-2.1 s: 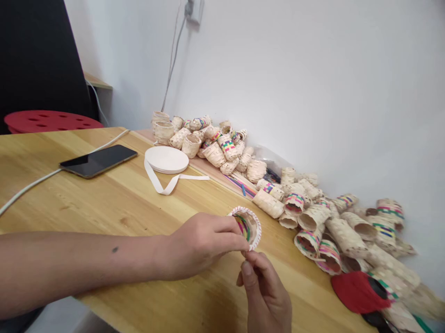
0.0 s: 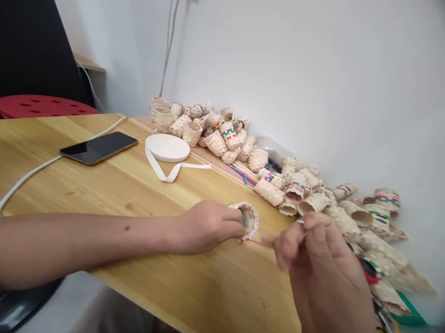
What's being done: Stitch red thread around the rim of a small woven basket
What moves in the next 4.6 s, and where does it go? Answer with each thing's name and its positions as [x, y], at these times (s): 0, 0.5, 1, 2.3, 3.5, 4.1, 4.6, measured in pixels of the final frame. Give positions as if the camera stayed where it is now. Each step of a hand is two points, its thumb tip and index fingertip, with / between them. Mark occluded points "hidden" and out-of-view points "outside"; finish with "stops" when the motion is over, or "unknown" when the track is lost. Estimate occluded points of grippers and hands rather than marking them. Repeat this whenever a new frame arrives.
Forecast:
small woven basket with white-trimmed rim: [242, 222] [236, 229] [230, 239] [235, 236] stops
needle with red thread: [268, 242] [288, 259] [248, 247] hidden hidden [254, 249] [251, 251]
left hand: [241, 232]/[239, 239] [247, 229]/[246, 233] [244, 219]/[255, 224] [236, 228]/[239, 235] [245, 224]/[253, 231] [248, 235]/[250, 237] [244, 235]/[248, 241]
right hand: [317, 228]/[301, 231] [280, 258]/[282, 244] [253, 240]/[248, 244] [254, 245]/[251, 243] [248, 241]/[243, 241] [263, 241]/[265, 226] [259, 256]/[252, 255]

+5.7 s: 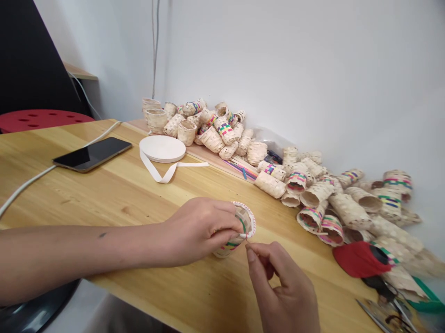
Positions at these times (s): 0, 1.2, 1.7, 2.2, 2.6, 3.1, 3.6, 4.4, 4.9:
needle with red thread: [247, 243] [246, 245] [254, 255] [262, 267] [242, 247] [248, 254] [242, 250] [242, 243] [247, 246]

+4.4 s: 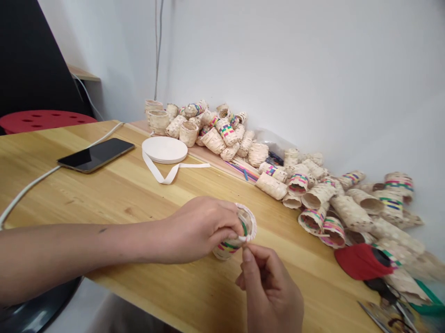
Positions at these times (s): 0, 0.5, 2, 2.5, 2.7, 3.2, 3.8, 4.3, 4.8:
small woven basket with white-trimmed rim: [235, 233] [240, 230] [239, 234] [238, 233] [238, 232] [241, 232] [241, 230] [243, 231] [246, 234]
needle with red thread: [245, 244] [250, 247] [264, 263] [248, 248] [248, 247] [249, 250] [245, 257] [245, 268] [250, 262]
left hand: [237, 234]/[241, 243] [241, 238]/[245, 250] [242, 235]/[248, 242] [244, 233]/[246, 239] [244, 232]/[246, 240] [246, 238]/[245, 244] [243, 248]/[236, 255] [242, 248]/[238, 255] [245, 259]/[242, 264]
right hand: [245, 251]/[238, 254] [252, 255]/[256, 246] [273, 271]/[266, 268] [253, 258]/[248, 256] [253, 257]/[248, 256] [252, 260]/[246, 266] [250, 262]/[245, 273] [255, 270]/[259, 259] [258, 251]/[253, 259]

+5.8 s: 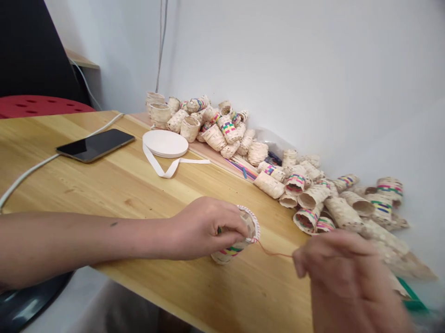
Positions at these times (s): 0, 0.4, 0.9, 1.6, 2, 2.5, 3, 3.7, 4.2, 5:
small woven basket with white-trimmed rim: [236, 235] [236, 236] [239, 234] [240, 234] [240, 234] [243, 219] [240, 216] [240, 222] [238, 224] [242, 229]
needle with red thread: [252, 245] [253, 242] [256, 250] [257, 242] [255, 244] [253, 242] [248, 240] [247, 245] [255, 250] [261, 245]
left hand: [246, 237]/[248, 244] [246, 241]/[247, 244] [245, 237]/[243, 244] [244, 236]/[249, 243] [246, 238]/[246, 244] [243, 236]/[243, 239] [241, 236]/[240, 236] [241, 249]/[235, 250] [240, 250]/[231, 251] [246, 243]/[255, 238]

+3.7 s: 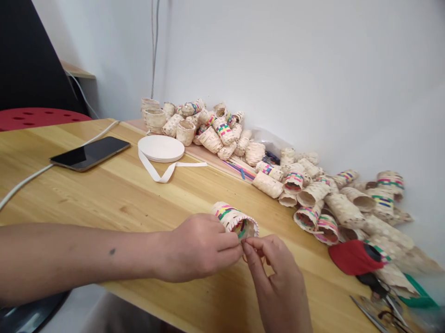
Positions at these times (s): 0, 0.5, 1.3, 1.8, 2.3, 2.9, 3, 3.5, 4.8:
small woven basket with white-trimmed rim: [236, 224] [234, 226] [238, 232] [235, 234] [238, 232] [238, 232] [237, 233] [234, 234] [235, 226]
needle with red thread: [244, 248] [251, 253] [258, 247] [256, 247] [255, 247] hidden hidden hidden [253, 235]
left hand: [237, 253]/[232, 253] [237, 253]/[228, 254] [242, 246]/[251, 240] [238, 238]/[247, 234] [242, 240]/[243, 247] [242, 242]/[240, 247] [241, 237]/[246, 238] [242, 234]/[246, 235] [239, 226]/[244, 232]
right hand: [245, 247]/[241, 249] [285, 235]/[271, 241] [253, 247]/[247, 245] [257, 243]/[249, 247] [255, 247]/[250, 240] [248, 244]/[243, 248] [248, 242]/[242, 246] [249, 243]/[242, 246] [263, 244]/[255, 245]

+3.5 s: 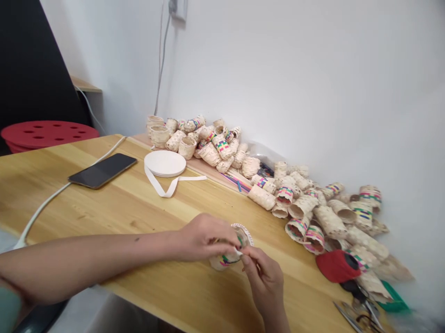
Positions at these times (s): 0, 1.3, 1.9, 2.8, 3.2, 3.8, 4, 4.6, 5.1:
small woven basket with white-trimmed rim: [232, 247] [232, 240] [232, 242] [233, 230] stops
needle with red thread: hidden [247, 248] [244, 248] [240, 249] [237, 244] [238, 252] [238, 255] [241, 242] [259, 243]
left hand: [237, 248]/[241, 249] [235, 240]/[239, 245] [236, 242]/[238, 248] [234, 245]/[234, 247] [232, 241]/[238, 239] [233, 250]/[234, 247] [233, 254]/[233, 252] [233, 246]/[232, 246] [235, 237]/[237, 237]
right hand: [244, 255]/[238, 257] [255, 256]/[249, 257] [250, 258]/[242, 250] [244, 255]/[236, 258] [241, 248]/[233, 248] [245, 243]/[240, 245] [239, 245]/[238, 255] [260, 218]/[253, 228] [297, 239]/[292, 240]

